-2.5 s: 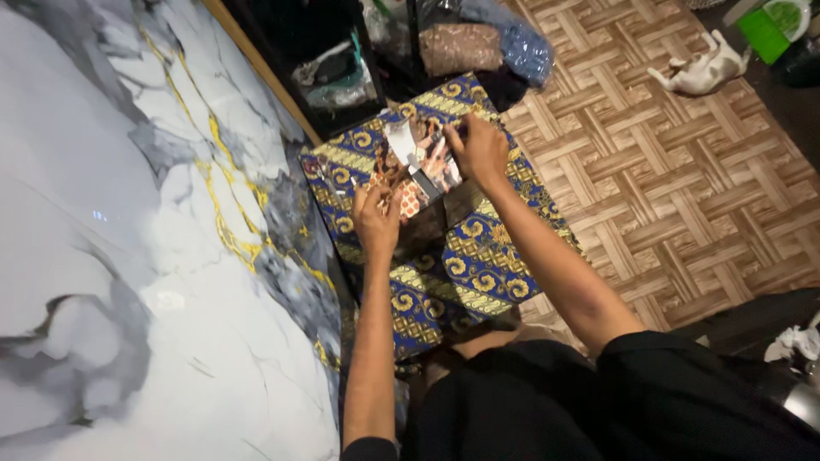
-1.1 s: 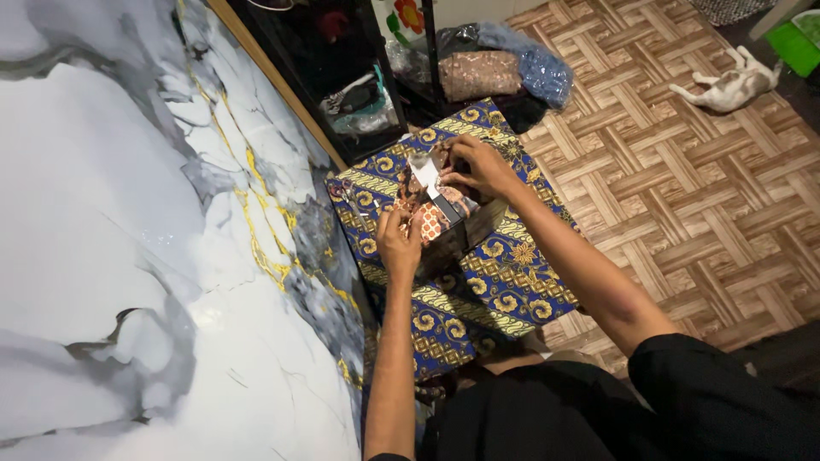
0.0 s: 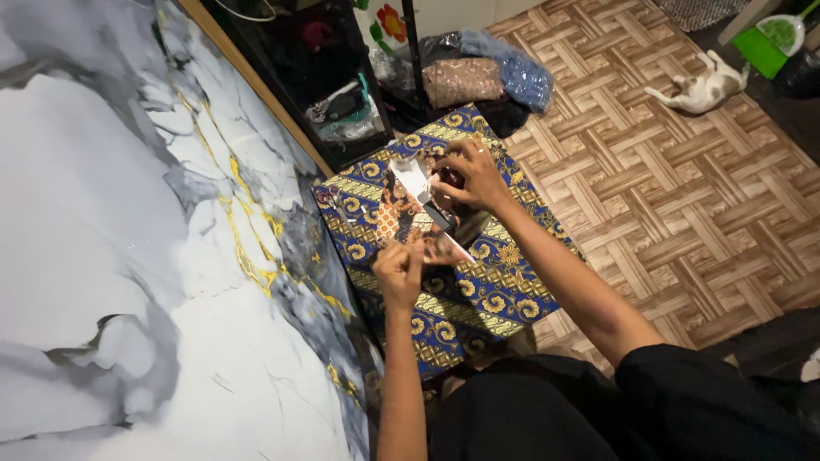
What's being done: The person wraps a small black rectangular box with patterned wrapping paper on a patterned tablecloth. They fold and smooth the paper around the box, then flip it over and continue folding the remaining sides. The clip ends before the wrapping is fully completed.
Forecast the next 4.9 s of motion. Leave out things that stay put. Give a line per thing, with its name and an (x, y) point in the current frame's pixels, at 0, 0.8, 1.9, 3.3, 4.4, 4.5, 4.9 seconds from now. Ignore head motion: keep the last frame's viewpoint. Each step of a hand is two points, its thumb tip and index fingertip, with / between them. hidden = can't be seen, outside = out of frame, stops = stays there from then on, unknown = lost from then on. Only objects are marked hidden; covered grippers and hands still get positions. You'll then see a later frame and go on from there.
left hand: (423, 243)/(414, 263) (411, 246)/(402, 233) (375, 242)/(355, 210) (399, 252)/(381, 235) (397, 243)/(374, 221) (399, 246)/(375, 225) (389, 240)/(374, 225)
right hand: (435, 187)/(441, 168) (435, 182)/(449, 171) (435, 180)/(451, 170) (429, 202)/(436, 166) (504, 144)/(502, 133) (509, 161)/(510, 141) (484, 209)/(487, 166)

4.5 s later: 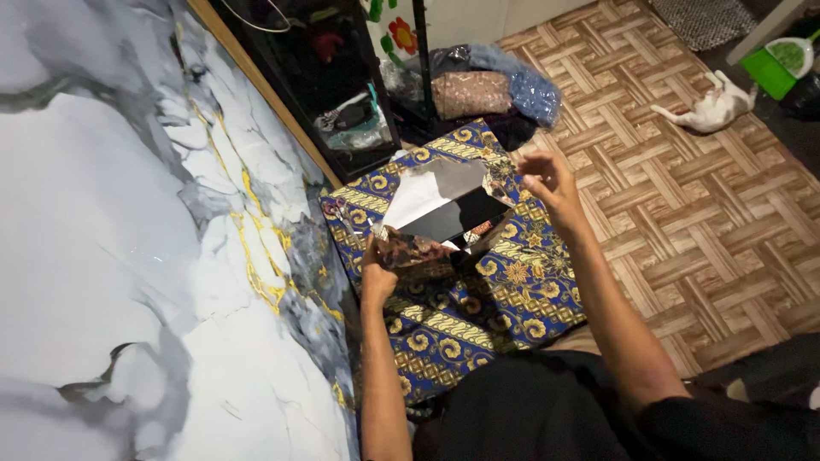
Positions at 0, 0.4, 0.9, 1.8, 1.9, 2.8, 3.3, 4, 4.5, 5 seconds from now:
left hand: (408, 260)/(386, 238) (399, 253)/(385, 237) (401, 255)/(389, 235) (399, 261)/(382, 231) (395, 262)/(384, 232) (421, 260)/(386, 232) (435, 259)/(427, 244) (428, 246)/(430, 236) (442, 251)/(455, 235) (461, 239)/(453, 229)
right hand: (526, 180)/(527, 160) (497, 227)/(501, 183) (496, 210)/(505, 198) (484, 225)/(490, 206) (484, 227)/(488, 206) (499, 212)/(503, 207) (508, 212)/(502, 207) (482, 211)/(478, 211) (500, 204)/(492, 200) (510, 210)/(498, 204)

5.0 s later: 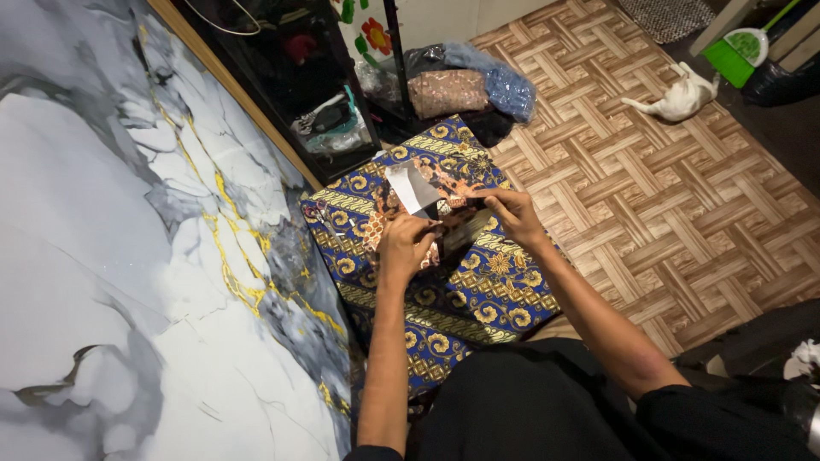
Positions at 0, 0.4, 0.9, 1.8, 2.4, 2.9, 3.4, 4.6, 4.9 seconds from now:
brown patterned wrapping paper: (423, 213) (425, 214) (422, 216) (422, 211) (423, 218) (425, 209) (439, 221) (434, 232) (437, 230)
small black rectangular box: (432, 214) hidden hidden (423, 231) (403, 238) (409, 243) stops
left hand: (439, 233)/(431, 223) (444, 229)/(436, 224) (437, 225)/(426, 223) (403, 248)/(393, 244) (388, 244)/(381, 246) (401, 266)/(372, 230) (417, 271)/(365, 234) (350, 269)/(354, 225) (390, 263)/(374, 233)
right hand: (484, 201)/(473, 196) (479, 199)/(466, 191) (466, 198)/(469, 196) (462, 192)/(475, 192) (461, 200)/(471, 195) (496, 182)/(487, 197) (414, 248)/(432, 232) (434, 307)/(406, 266) (402, 289)/(383, 280)

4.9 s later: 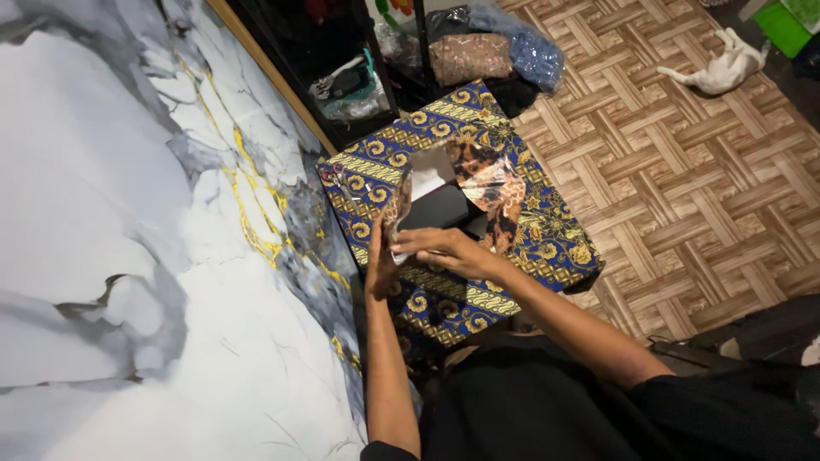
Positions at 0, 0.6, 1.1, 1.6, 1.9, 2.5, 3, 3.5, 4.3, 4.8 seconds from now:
right hand: (416, 259)/(397, 249) (447, 222)/(437, 212) (478, 194)/(472, 170) (508, 165)/(502, 156) (531, 142)/(534, 130) (516, 204)/(524, 141) (509, 173)/(500, 141) (506, 197)/(518, 173) (482, 215)/(468, 180) (485, 193)/(498, 157)

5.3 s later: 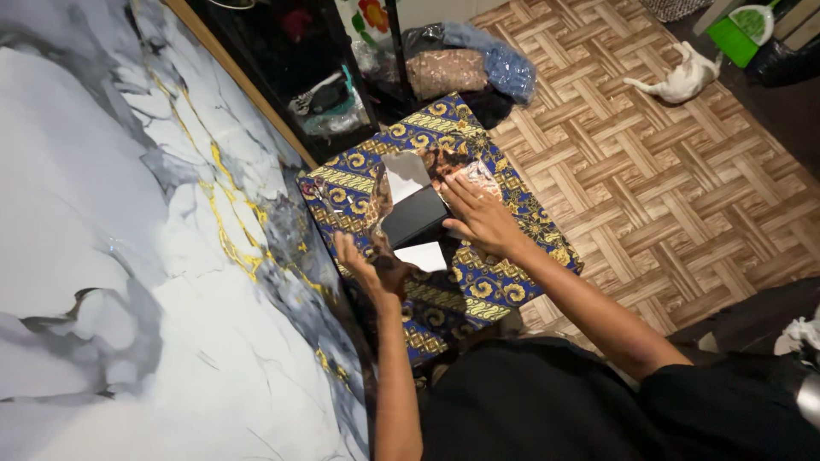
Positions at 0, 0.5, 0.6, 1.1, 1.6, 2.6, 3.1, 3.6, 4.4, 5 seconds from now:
small black rectangular box: (416, 218) (416, 218) (416, 218) (416, 218) (416, 218) (432, 182) (447, 169) (466, 167) (447, 199) (439, 202)
left hand: (415, 255)/(350, 240) (417, 240)/(408, 222) (434, 248)/(417, 221) (410, 246)/(412, 229) (410, 239)/(409, 220) (414, 228)/(432, 196) (410, 230)/(429, 202) (414, 231)/(434, 203) (415, 226)/(430, 198) (411, 229)/(429, 205)
right hand: (445, 223)/(445, 184) (448, 213)/(444, 186) (449, 212)/(444, 187) (423, 225)/(415, 205) (439, 218)/(438, 194) (461, 192)/(453, 184) (505, 209)/(471, 190) (478, 212)/(472, 203) (461, 232)/(449, 222) (457, 219)/(455, 211)

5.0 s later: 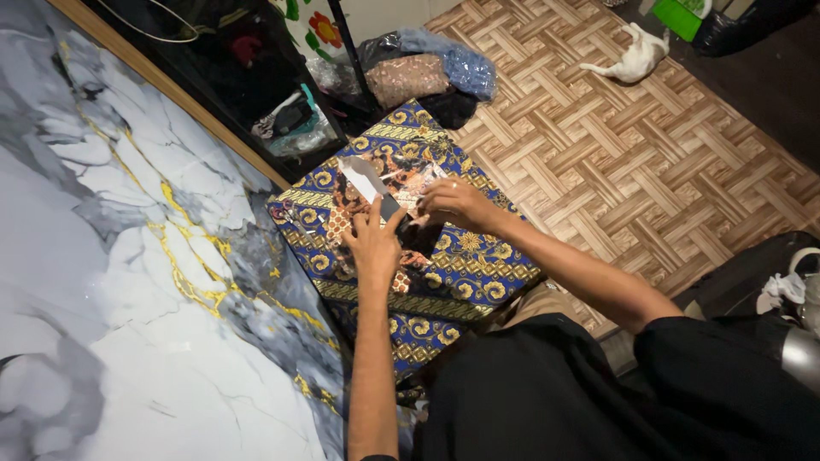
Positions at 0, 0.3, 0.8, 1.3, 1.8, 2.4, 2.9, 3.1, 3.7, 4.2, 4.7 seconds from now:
left hand: (386, 236)/(402, 209) (391, 235)/(399, 217) (414, 217)/(390, 206) (399, 209)/(393, 205) (399, 212)/(393, 205) (375, 283)/(367, 255) (365, 233)/(356, 233) (366, 230)/(325, 211) (349, 234)/(357, 219) (353, 236)/(360, 223) (378, 244)/(367, 237)
right hand: (430, 221)/(428, 213) (412, 198)/(416, 188) (405, 209)/(415, 197) (443, 205)/(445, 191) (429, 202)/(435, 179) (427, 193)/(425, 158) (427, 193)/(427, 158) (428, 191)/(429, 161) (426, 190)/(405, 178) (425, 210)/(411, 202) (423, 214)/(403, 209)

